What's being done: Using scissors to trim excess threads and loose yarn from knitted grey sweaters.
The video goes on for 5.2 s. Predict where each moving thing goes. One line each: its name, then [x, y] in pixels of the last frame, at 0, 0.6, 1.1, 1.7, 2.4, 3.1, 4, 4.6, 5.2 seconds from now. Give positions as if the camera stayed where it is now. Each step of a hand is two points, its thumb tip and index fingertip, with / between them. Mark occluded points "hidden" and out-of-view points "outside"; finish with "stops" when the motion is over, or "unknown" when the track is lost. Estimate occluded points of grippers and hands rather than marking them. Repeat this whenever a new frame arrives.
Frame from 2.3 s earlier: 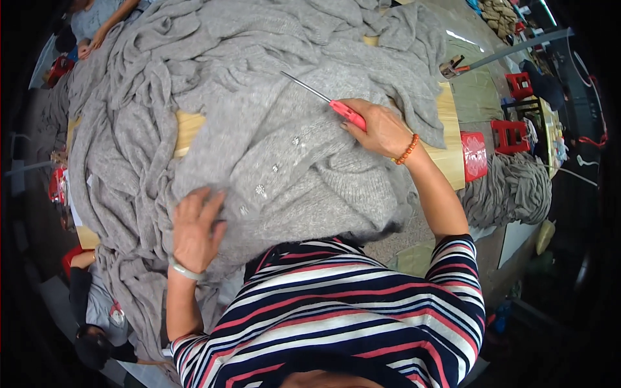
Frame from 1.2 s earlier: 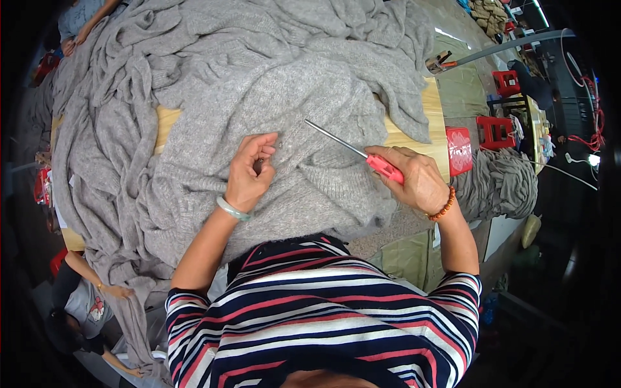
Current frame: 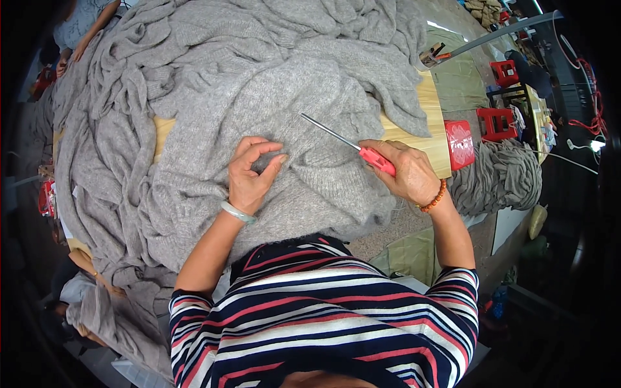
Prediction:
red-handled tool with long metal shaft: [359, 149] [359, 150] [361, 153] [346, 172] [294, 214] [304, 210] [291, 209] [324, 195] [333, 201]
grey knitted cardigan with buttons: [286, 150] [285, 151] [283, 154] [266, 162] [248, 170] [245, 171] [287, 145] [276, 151] [278, 153]
left hand: [281, 159]/[279, 146] [266, 157]/[266, 153] [200, 155]/[206, 152] [228, 212]/[219, 192] [232, 219]/[214, 200] [224, 225]/[206, 207] [224, 190]/[222, 183] [260, 167]/[258, 152] [267, 155]/[264, 139]
right hand: [375, 166]/[365, 144] [377, 169]/[366, 145] [375, 172]/[367, 147] [370, 185]/[353, 162] [326, 218]/[303, 200] [332, 214]/[310, 197] [323, 217]/[325, 210] [352, 209]/[339, 188] [361, 216]/[350, 195]

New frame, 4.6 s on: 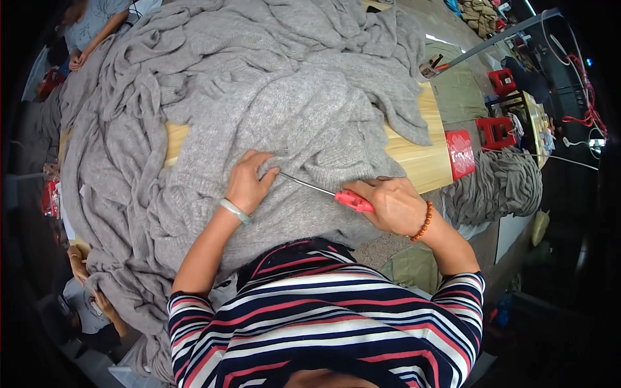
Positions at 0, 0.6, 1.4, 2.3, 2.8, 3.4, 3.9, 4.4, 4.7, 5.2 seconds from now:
red-handled tool with long metal shaft: [335, 195] [343, 201] [358, 189] [352, 188] [331, 203] [325, 199] [328, 190] [322, 209] [336, 182] [349, 167]
grey knitted cardigan with buttons: [289, 155] [291, 157] [292, 157] [271, 162] [280, 160] [259, 166] [270, 158] [278, 164] [276, 161] [279, 152]
left hand: [273, 171]/[271, 156] [280, 159]/[277, 144] [298, 164]/[297, 155] [287, 159]/[290, 154] [255, 188]/[252, 177] [259, 198]/[259, 186] [232, 209]/[227, 191] [230, 211]/[230, 197] [216, 197]/[216, 180] [211, 186]/[210, 163]
right hand: [361, 208]/[349, 188] [370, 214]/[360, 195] [380, 203]/[374, 185] [371, 203]/[366, 188] [357, 209]/[347, 193] [347, 207]/[341, 192] [350, 198]/[341, 183] [349, 214]/[336, 201] [357, 193]/[346, 176] [367, 181]/[359, 162]

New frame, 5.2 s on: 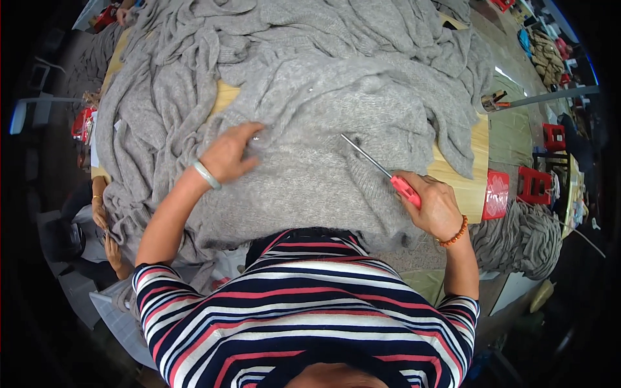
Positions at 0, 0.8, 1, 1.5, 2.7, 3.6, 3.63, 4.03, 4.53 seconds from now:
red-handled tool with long metal shaft: [390, 177] [420, 145] [422, 148] [394, 145] [440, 188] [420, 196] [420, 203] [419, 228] [402, 223]
grey knitted cardigan with buttons: [325, 141] [280, 25] [254, 2] [223, 18] stops
grey knitted cardigan with buttons: hidden [284, 150] [284, 150] [284, 150] [343, 154] [348, 165] [349, 168] [348, 176] [332, 183]
left hand: [247, 155]/[252, 133] outside unknown
right hand: [403, 196]/[401, 175] [424, 167]/[427, 146] [425, 168]/[427, 148] [401, 163]/[399, 141] [445, 218]/[435, 195] [425, 216]/[418, 195] [426, 223]/[419, 202] [426, 248]/[423, 232] [411, 237]/[409, 218]

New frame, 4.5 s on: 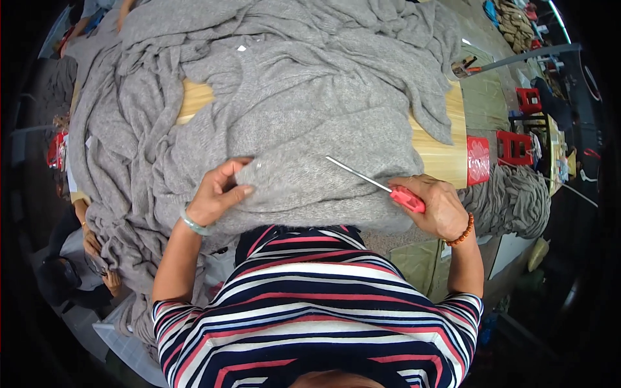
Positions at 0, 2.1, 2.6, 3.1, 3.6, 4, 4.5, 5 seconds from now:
red-handled tool with long metal shaft: [390, 191] [316, 183] [326, 189] [322, 189] [316, 191] [299, 202] [356, 176] [369, 170]
grey knitted cardigan with buttons: [310, 155] [303, 144] [294, 142] [299, 143] [279, 145] [291, 145] [293, 145] [305, 139]
left hand: [252, 188]/[253, 177] [248, 166]/[254, 162] [224, 181]/[232, 173] [221, 199]/[224, 172] [212, 181]/[212, 153] [218, 186]/[217, 182] [281, 145]/[282, 131] [254, 59]/[244, 63]
right hand: [401, 205]/[396, 185] [346, 193]/[338, 175] [352, 201]/[338, 178] [350, 201]/[336, 178] [343, 201]/[327, 178] [333, 212]/[319, 193] [375, 193]/[370, 174] [382, 185]/[378, 165]

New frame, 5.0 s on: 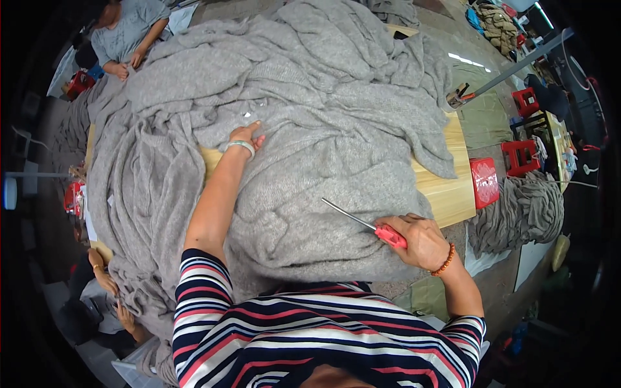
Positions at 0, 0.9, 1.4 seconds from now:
red-handled tool with long metal shaft: [375, 229] [371, 197] [356, 256]
grey knitted cardigan with buttons: [315, 199] [309, 210] [311, 211]
left hand: [260, 123]/[251, 126] [266, 257]/[270, 241] [272, 233]/[270, 226]
right hand: [388, 240]/[383, 223] [385, 211]/[377, 193] [381, 263]/[369, 251]

